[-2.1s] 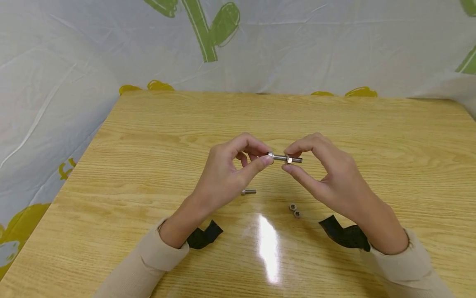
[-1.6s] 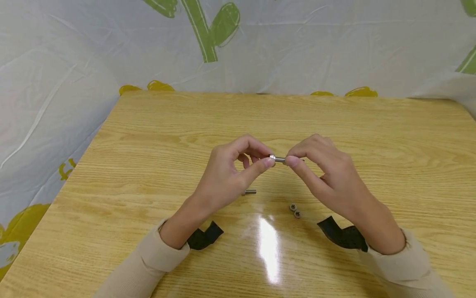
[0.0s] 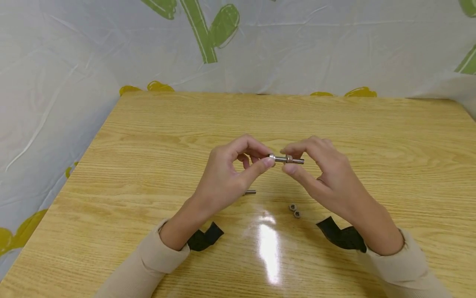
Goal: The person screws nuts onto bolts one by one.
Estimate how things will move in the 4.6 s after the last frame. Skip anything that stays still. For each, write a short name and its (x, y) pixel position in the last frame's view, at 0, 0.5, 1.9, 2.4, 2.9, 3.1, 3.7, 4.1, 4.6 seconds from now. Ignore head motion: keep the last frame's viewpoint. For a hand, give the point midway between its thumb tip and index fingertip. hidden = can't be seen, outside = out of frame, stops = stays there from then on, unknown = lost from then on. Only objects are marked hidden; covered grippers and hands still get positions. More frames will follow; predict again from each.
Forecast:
steel hex nut: (289, 159) (288, 160) (287, 157) (288, 157) (287, 156) (287, 156) (284, 156) (281, 157) (280, 159)

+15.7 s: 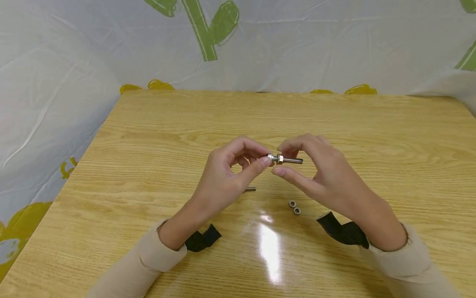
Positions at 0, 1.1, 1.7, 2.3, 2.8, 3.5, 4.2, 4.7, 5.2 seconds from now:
long steel bolt: (285, 160) (291, 163) (286, 161) (276, 160) (287, 161) (276, 162) (287, 162) (295, 163) (287, 160)

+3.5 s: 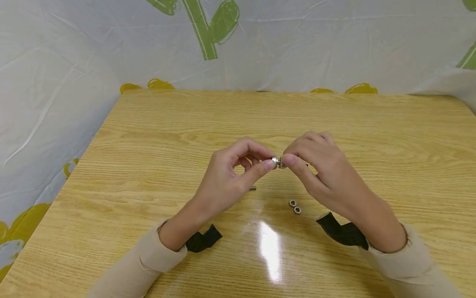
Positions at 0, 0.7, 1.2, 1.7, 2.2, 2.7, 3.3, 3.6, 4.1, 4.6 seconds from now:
long steel bolt: (277, 161) (288, 161) (296, 162) (288, 160) (276, 161) (288, 162) (294, 163) (288, 162) (287, 160) (275, 161)

